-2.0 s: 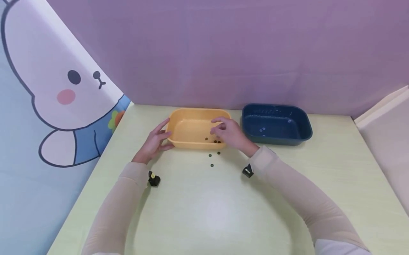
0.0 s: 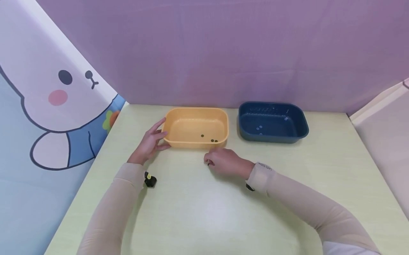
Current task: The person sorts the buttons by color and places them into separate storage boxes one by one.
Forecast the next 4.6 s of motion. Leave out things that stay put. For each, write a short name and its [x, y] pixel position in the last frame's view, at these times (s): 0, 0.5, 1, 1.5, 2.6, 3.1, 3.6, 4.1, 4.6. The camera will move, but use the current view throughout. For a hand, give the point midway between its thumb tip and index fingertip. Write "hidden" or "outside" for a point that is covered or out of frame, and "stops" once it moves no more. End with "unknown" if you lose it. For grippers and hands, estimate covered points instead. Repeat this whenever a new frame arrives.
small dark green button: [208, 164] [208, 164] [208, 163] [209, 163] [200, 147] [204, 135] hidden hidden hidden
right hand: [208, 165] [208, 165] [209, 165] [210, 165] [199, 148] [202, 133] [204, 126] [204, 132] [203, 152]

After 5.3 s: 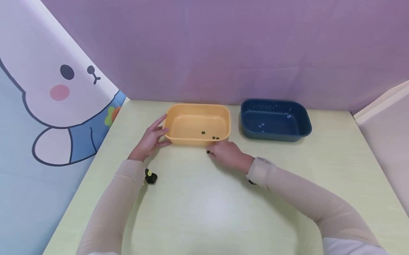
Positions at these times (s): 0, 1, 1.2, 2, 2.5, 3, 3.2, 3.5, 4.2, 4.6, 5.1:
small dark green button: [208, 152] [210, 152] [210, 152] [205, 153] [210, 137] [213, 131] [213, 130] [212, 132] [211, 138] stops
right hand: [210, 154] [210, 152] [210, 153] [205, 154] [207, 137] [211, 129] [211, 129] [212, 126] [211, 135] [213, 150] [218, 152]

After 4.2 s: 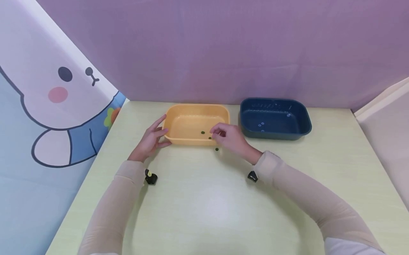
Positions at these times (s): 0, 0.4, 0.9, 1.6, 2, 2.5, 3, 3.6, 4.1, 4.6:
small dark green button: [217, 149] [217, 149] [217, 149] [220, 152] [221, 151] [221, 152] [211, 156] [211, 143] [213, 132] hidden
right hand: [210, 135] [212, 150] [218, 152] [219, 152] [221, 152] [222, 154] [211, 158] [208, 144] [212, 132] [213, 128]

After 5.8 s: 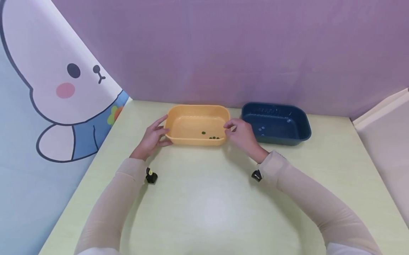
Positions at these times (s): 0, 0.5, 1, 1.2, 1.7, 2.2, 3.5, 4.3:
yellow plastic storage box: [197, 125] [197, 125] [198, 126] [199, 125] [201, 124] [202, 122] [203, 118] [204, 119]
left hand: [166, 122] [166, 122] [167, 121] [169, 121] [170, 119] [172, 117] [174, 114] [180, 110]
right hand: [224, 129] [223, 137] [224, 138] [224, 138] [225, 136] [227, 134] [228, 130] [238, 121]

